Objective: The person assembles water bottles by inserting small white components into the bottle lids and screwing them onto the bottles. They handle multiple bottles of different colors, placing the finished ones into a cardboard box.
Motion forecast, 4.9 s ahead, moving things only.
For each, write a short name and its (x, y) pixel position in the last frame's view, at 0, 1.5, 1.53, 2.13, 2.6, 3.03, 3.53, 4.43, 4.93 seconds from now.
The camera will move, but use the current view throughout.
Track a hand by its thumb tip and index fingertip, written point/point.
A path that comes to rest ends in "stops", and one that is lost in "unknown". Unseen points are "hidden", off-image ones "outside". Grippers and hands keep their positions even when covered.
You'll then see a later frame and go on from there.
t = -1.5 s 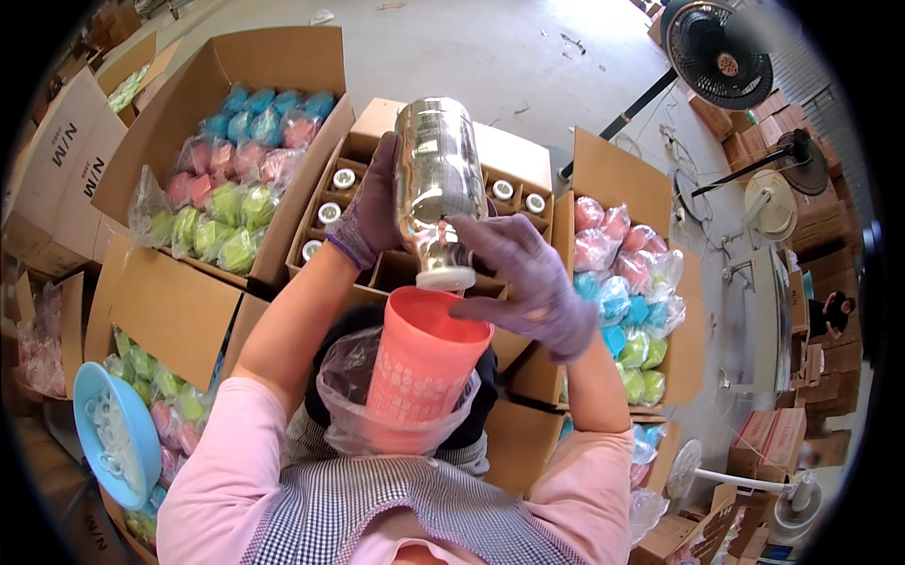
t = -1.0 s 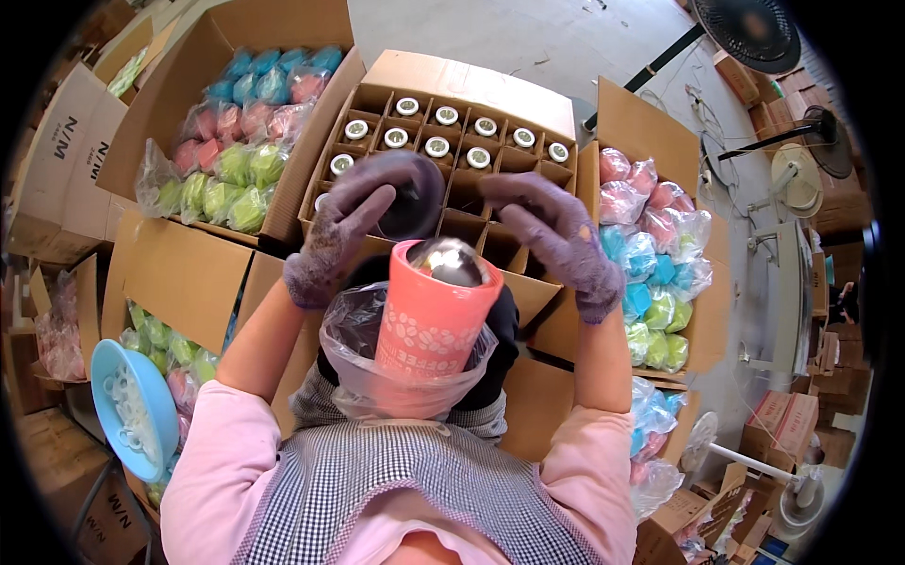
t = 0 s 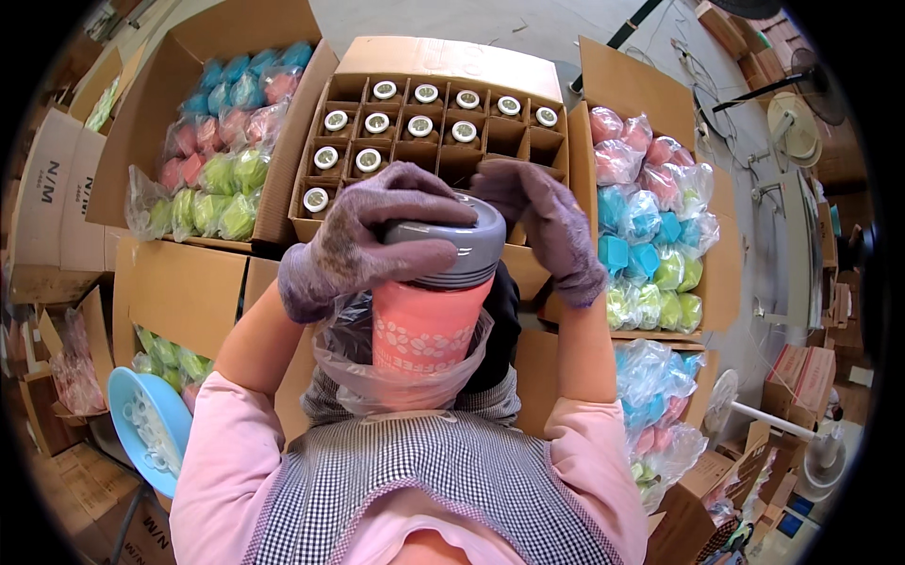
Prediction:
pink thermos shell: (424, 319) (428, 424) (429, 413) (402, 451) (402, 428) (390, 439) (441, 403) (399, 414) (375, 447)
grey thermos base cap: (450, 237) (486, 381) (490, 362) (477, 400) (475, 363) (454, 381) (470, 305) (429, 358) (412, 420)
clear plastic bag: (403, 370) (397, 451) (400, 447) (363, 490) (357, 483) (351, 476) (401, 475) (374, 447) (351, 459)
left hand: (435, 254)/(458, 211) (443, 337)/(458, 307) (446, 342)/(456, 311) (429, 400)/(432, 329) (415, 391)/(405, 318) (420, 386)/(410, 312) (460, 386)/(439, 323) (384, 332)/(399, 279) (378, 350)/(422, 302)
right hand: (532, 165)/(484, 169) (480, 411)/(413, 322) (489, 405)/(437, 304) (488, 432)/(441, 375) (479, 401)/(420, 308) (466, 408)/(395, 353) (479, 329)/(427, 300) (435, 380)/(378, 295) (456, 430)/(403, 406)

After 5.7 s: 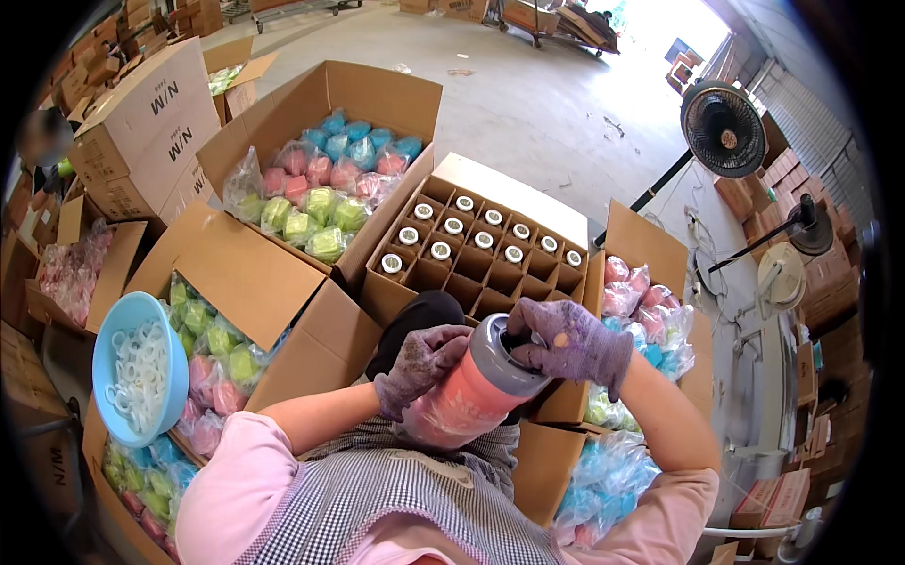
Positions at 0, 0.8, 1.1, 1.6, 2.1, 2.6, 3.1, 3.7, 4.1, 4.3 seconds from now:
pink thermos shell: (464, 395) (476, 373) (466, 370) (498, 381) (565, 306) (645, 281) (649, 303) (642, 309) (638, 320) (636, 316)
grey thermos base cap: (509, 353) (514, 320) (496, 306) (518, 322) (623, 304) hidden hidden hidden hidden hidden
clear plastic bag: (438, 418) (439, 398) (448, 361) (502, 363) (570, 304) (647, 276) (649, 303) (642, 309) (638, 320) (636, 316)
left hand: (467, 340)/(480, 335) (419, 394)/(469, 326) (431, 300)/(437, 289) (407, 335)/(417, 319) (518, 281)/(514, 265) (637, 312)/(641, 311) (603, 362)/(615, 359) (522, 351)/(528, 343) (521, 362)/(528, 352) (527, 364)/(532, 354)
right hand: (520, 356)/(520, 329) (508, 392)/(522, 305) (496, 397)/(502, 292) (541, 320)/(542, 323) (630, 316)/(625, 315) (647, 341)/(648, 339) (635, 290)/(633, 287) (623, 296)/(631, 295) (607, 323)/(611, 320) (604, 332)/(602, 332)

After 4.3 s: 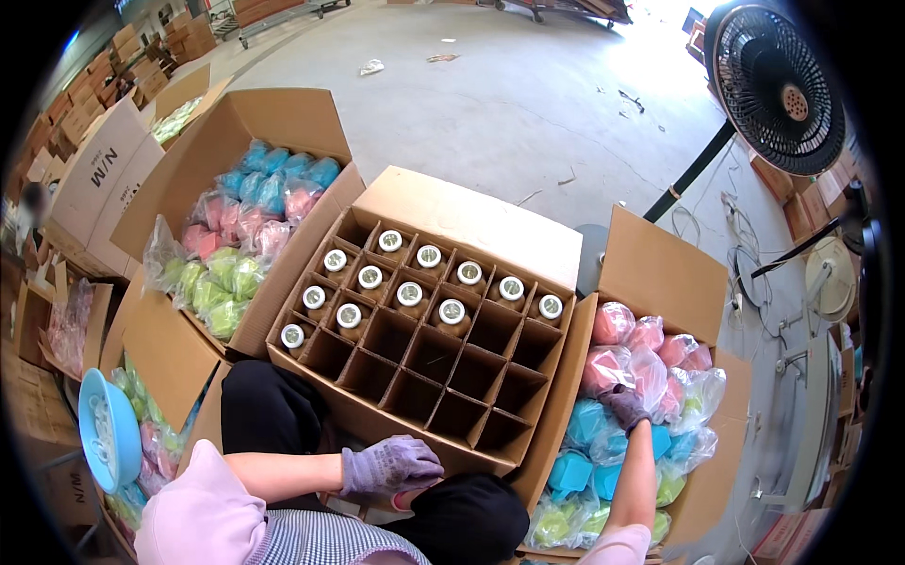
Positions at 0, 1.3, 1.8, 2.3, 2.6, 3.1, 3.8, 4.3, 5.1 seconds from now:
pink thermos shell: (648, 376) (662, 374) (651, 381) (638, 373) (627, 367) (631, 379) stops
clear plastic bag: (648, 376) (662, 374) (651, 381) (638, 373) (627, 367) (631, 379) stops
pink thermos shell in plastic bag: (607, 370) (620, 357) (615, 337) (633, 327) (571, 286) (411, 441) (333, 502) (331, 519) (353, 498)
grey thermos base cap: hidden hidden hidden hidden (597, 393) (486, 385) (310, 477) (288, 496) (298, 481)
left hand: (430, 488)/(442, 475) (583, 422)/(583, 399) (622, 383)/(603, 372) (638, 345)/(628, 331) (536, 316)/(547, 293) (349, 482)/(372, 468) (257, 454)/(287, 425) (264, 512)/(283, 445) (266, 525)/(289, 451)
right hand: (601, 395)/(601, 392) (609, 385)/(647, 378) (658, 400)/(666, 385) (605, 384)/(609, 381) (613, 390)/(616, 387) (518, 383)/(479, 367) (351, 459)/(346, 488) (326, 489)/(320, 420) (412, 432)/(385, 366)

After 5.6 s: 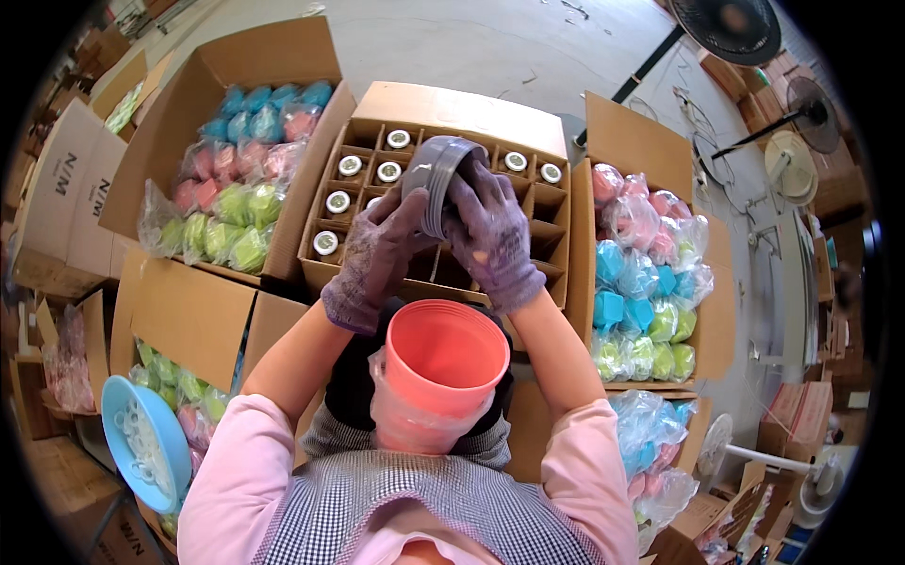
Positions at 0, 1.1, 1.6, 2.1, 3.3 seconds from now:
grey thermos base cap: (441, 184) (453, 192) (456, 217) (462, 257) (445, 256)
silver glass liner: (550, 174) (555, 158) (465, 157) (480, 311) (480, 311)
left hand: (415, 190)/(430, 172) (447, 162)/(454, 182) (411, 129)/(481, 133) (441, 300)/(465, 264) (418, 267)/(448, 221)
right hand: (444, 217)/(444, 167) (559, 155)/(567, 127) (448, 238)/(463, 172) (552, 216)/(513, 200) (519, 241)/(497, 246)

